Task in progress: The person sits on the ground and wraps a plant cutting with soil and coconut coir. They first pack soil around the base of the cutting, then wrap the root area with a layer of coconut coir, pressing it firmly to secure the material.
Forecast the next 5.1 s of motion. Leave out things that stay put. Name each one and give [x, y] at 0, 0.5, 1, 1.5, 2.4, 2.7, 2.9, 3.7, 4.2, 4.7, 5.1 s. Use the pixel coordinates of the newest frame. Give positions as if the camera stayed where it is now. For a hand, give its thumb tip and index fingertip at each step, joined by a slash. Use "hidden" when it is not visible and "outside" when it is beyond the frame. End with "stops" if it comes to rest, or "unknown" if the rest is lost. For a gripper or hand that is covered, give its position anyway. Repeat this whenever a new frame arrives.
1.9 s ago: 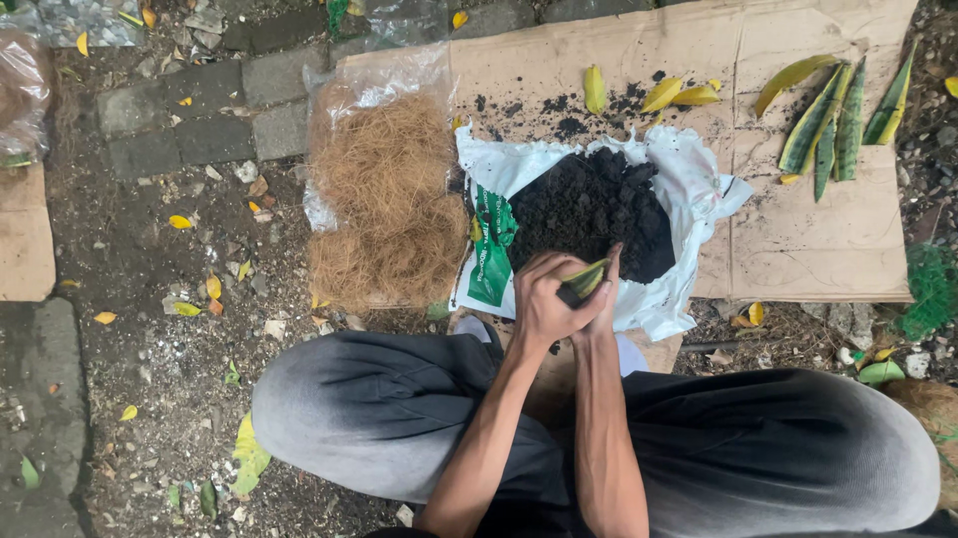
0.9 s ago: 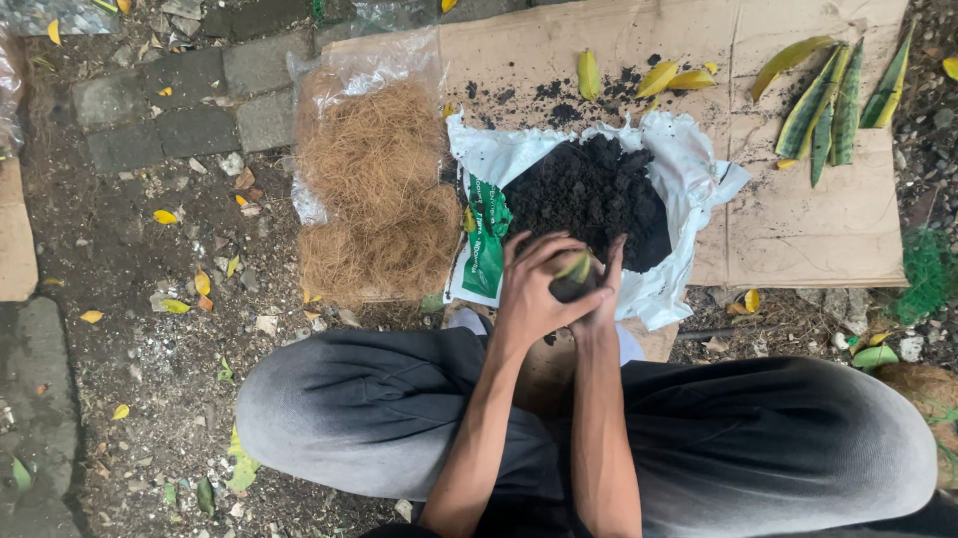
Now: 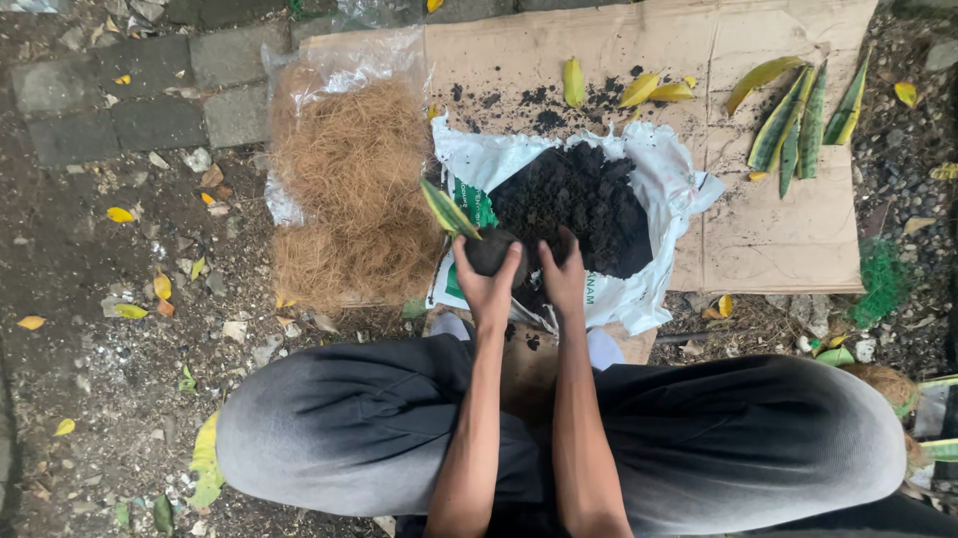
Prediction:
soil ball with snake plant cutting: [493, 254] [485, 246] [488, 255] [484, 256] [484, 251] [481, 246] [478, 247] [499, 249] [523, 241] [525, 246] [513, 239]
left hand: [516, 244]/[476, 229] [499, 230]/[461, 225] [507, 247]/[469, 233] [503, 249]/[463, 236] [502, 240]/[462, 224] [496, 235]/[460, 220] [493, 235]/[457, 221] [445, 246]/[499, 220] [474, 241]/[505, 216] [481, 233]/[522, 218] [478, 231]/[527, 213]
right hand: [542, 245]/[564, 228] [519, 272]/[559, 220] [531, 245]/[541, 217] [560, 254]/[571, 222] [555, 212]/[567, 197] [558, 202]/[581, 195] [556, 219]/[567, 205] [569, 217]/[566, 205] [560, 240]/[568, 237] [592, 215]/[601, 209] [533, 247]/[539, 212]

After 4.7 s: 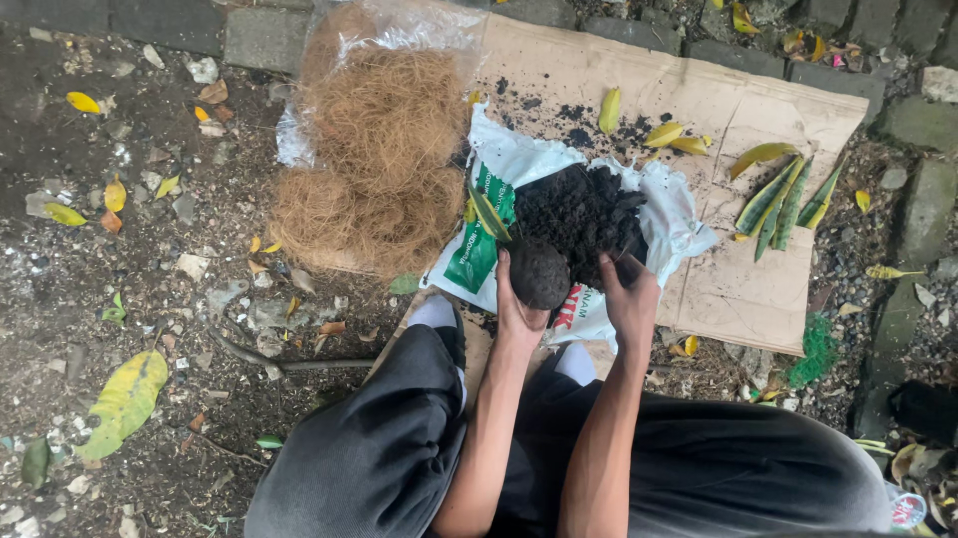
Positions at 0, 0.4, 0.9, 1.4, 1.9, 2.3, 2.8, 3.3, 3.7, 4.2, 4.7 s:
soil ball with snake plant cutting: [537, 273] [535, 265] [558, 281] [567, 278] [574, 287] [622, 263] [677, 302] [668, 295] [685, 307] [674, 318] [653, 286]
left hand: [500, 252]/[538, 246] [498, 250]/[544, 243] [534, 250]/[568, 251] [540, 250]/[569, 251] [556, 262]/[560, 248] [607, 275]/[597, 222] [735, 330]/[708, 311] [741, 340]/[727, 300] [757, 326]/[706, 311] [746, 375]/[743, 348] [710, 301]/[692, 265]
right hand: [604, 260]/[609, 256] [565, 279]/[573, 248] [631, 257]/[617, 220] [689, 243]/[653, 204] [662, 237]/[649, 218] [688, 230]/[624, 208] [724, 246]/[656, 241] [744, 246]/[659, 225] [763, 262]/[670, 222] [731, 239]/[671, 228] [732, 242]/[662, 216]

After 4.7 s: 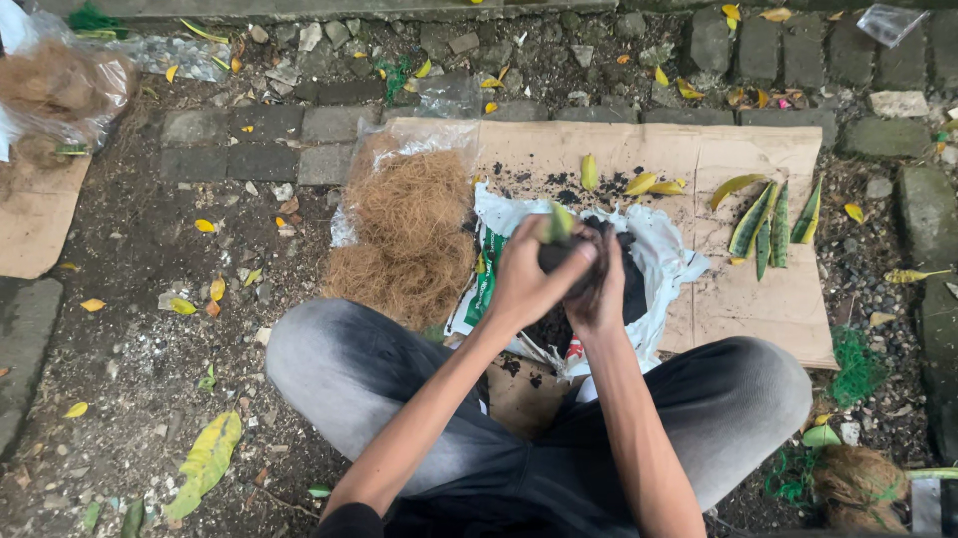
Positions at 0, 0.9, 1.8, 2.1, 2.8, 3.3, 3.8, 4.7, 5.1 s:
soil ball with snake plant cutting: [569, 263] [571, 279] [559, 257] [555, 261] [555, 292] [550, 293] [555, 299] [563, 288] [563, 293]
left hand: [589, 251]/[579, 234] [588, 275]/[589, 262] [560, 240]/[536, 202] [566, 256]/[543, 215] [561, 270]/[569, 264] [545, 283]/[562, 255] [557, 277]/[562, 254] [560, 272]/[570, 259] [560, 272]/[575, 264]
right hand: [623, 226]/[579, 223] [623, 241]/[583, 246] [575, 251]/[571, 236] [567, 262]/[569, 244] [589, 263]/[565, 257] [575, 268]/[562, 256] [581, 283]/[564, 269] [576, 289]/[580, 274] [580, 292]/[584, 275]

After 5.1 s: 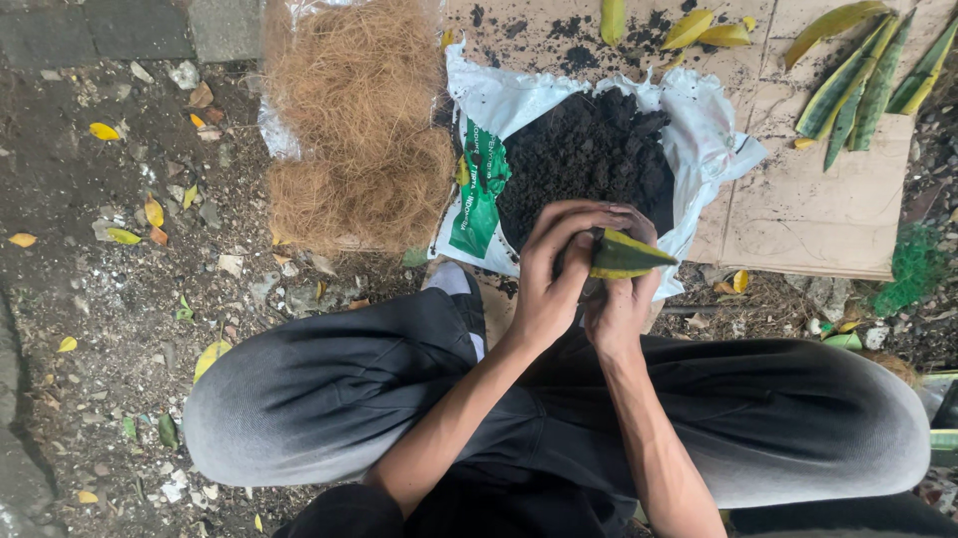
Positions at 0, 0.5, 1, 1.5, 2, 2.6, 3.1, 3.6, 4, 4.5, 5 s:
soil ball with snake plant cutting: [590, 260] [590, 250] [616, 248] [594, 257] [582, 259] [589, 253] [577, 251] [573, 250] [571, 250] [558, 243] [559, 242]
left hand: [584, 237]/[609, 220] [578, 226]/[594, 204] [612, 261]/[611, 208] [583, 252]/[594, 218] [583, 253]/[590, 219] [591, 265]/[590, 218] [585, 253]/[576, 210] [583, 249]/[571, 216] [579, 243]/[568, 213] [529, 221]/[537, 203] [517, 223]/[536, 201]
right hand: [615, 258]/[622, 208] [597, 266]/[623, 212] [677, 247]/[669, 199] [629, 243]/[613, 223] [609, 258]/[598, 232] [628, 263]/[627, 216] [585, 254]/[613, 212] [562, 261]/[610, 215] [555, 267]/[607, 207] [811, 374]/[939, 420] [613, 228]/[649, 180]

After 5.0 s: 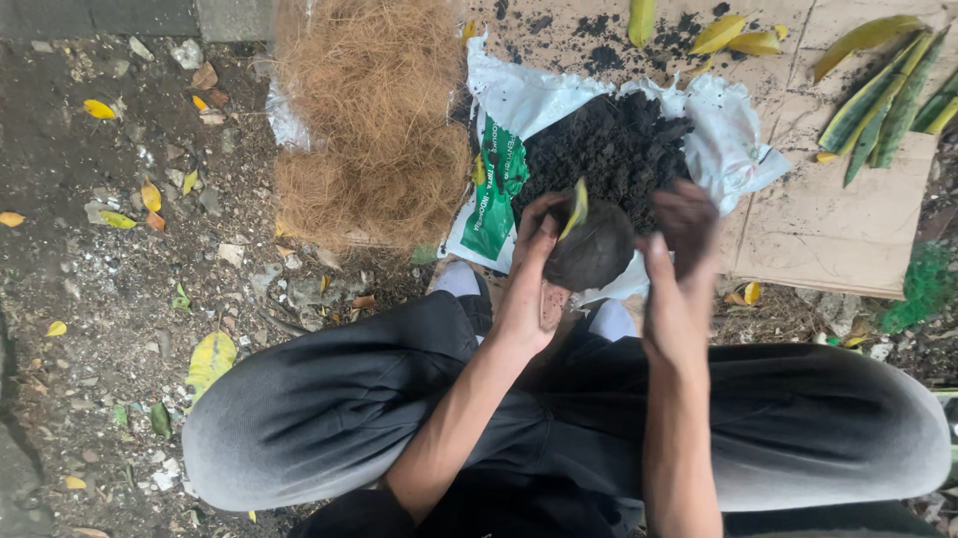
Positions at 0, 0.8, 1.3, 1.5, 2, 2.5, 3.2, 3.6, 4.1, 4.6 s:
soil ball with snake plant cutting: [588, 245] [535, 198] [517, 194] [521, 195] [528, 203] [548, 212] [555, 212] [551, 211] [545, 212] [541, 209]
left hand: [547, 224]/[564, 201] [509, 199]/[498, 155] [499, 210]/[475, 165] [501, 204]/[479, 157] [535, 201]/[516, 161] [540, 201]/[530, 163] [570, 243]/[544, 169] [564, 231]/[542, 169] [543, 208]/[519, 162] [556, 228]/[532, 173]
right hand: [648, 234]/[686, 185] [597, 169]/[621, 143] [559, 235]/[561, 221] [561, 231]/[561, 216] [595, 209]/[609, 179] [584, 214]/[593, 183] [609, 214]/[587, 169] [593, 218]/[596, 166] [568, 216]/[568, 168] [583, 218]/[590, 162]

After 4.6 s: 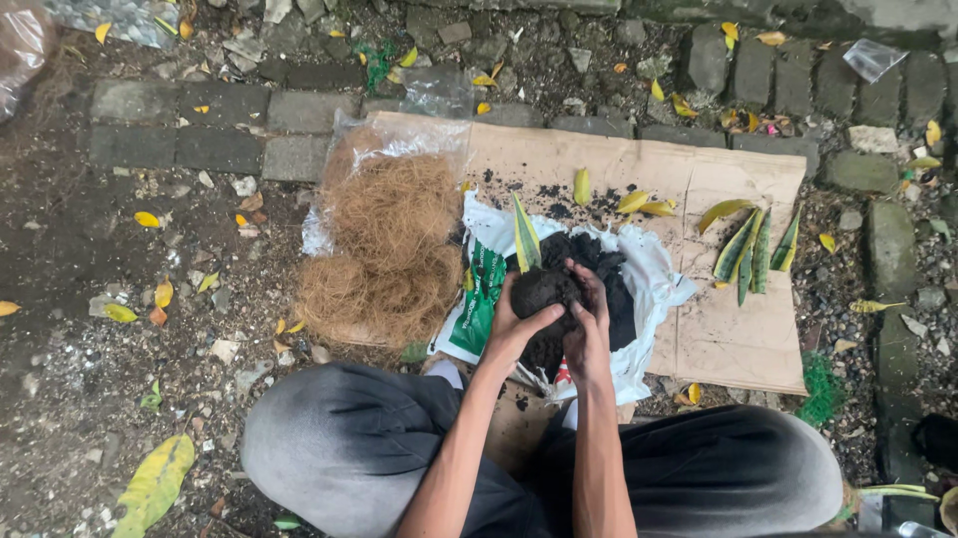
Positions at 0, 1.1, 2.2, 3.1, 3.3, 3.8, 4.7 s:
soil ball with snake plant cutting: [546, 299] [558, 295] [560, 332] [555, 330] [548, 320] [557, 341] [554, 333]
left hand: [559, 310]/[537, 277] [574, 318]/[547, 268] [588, 327]/[575, 314] [583, 317]/[569, 307] [569, 305]/[547, 300] [588, 334]/[574, 319] [579, 314]/[573, 306]
right hand: [578, 304]/[579, 268] [581, 298]/[583, 272] [588, 308]/[569, 300] [591, 310]/[551, 306] [593, 305]/[552, 297] [597, 307]/[546, 315] [588, 306]/[546, 307]

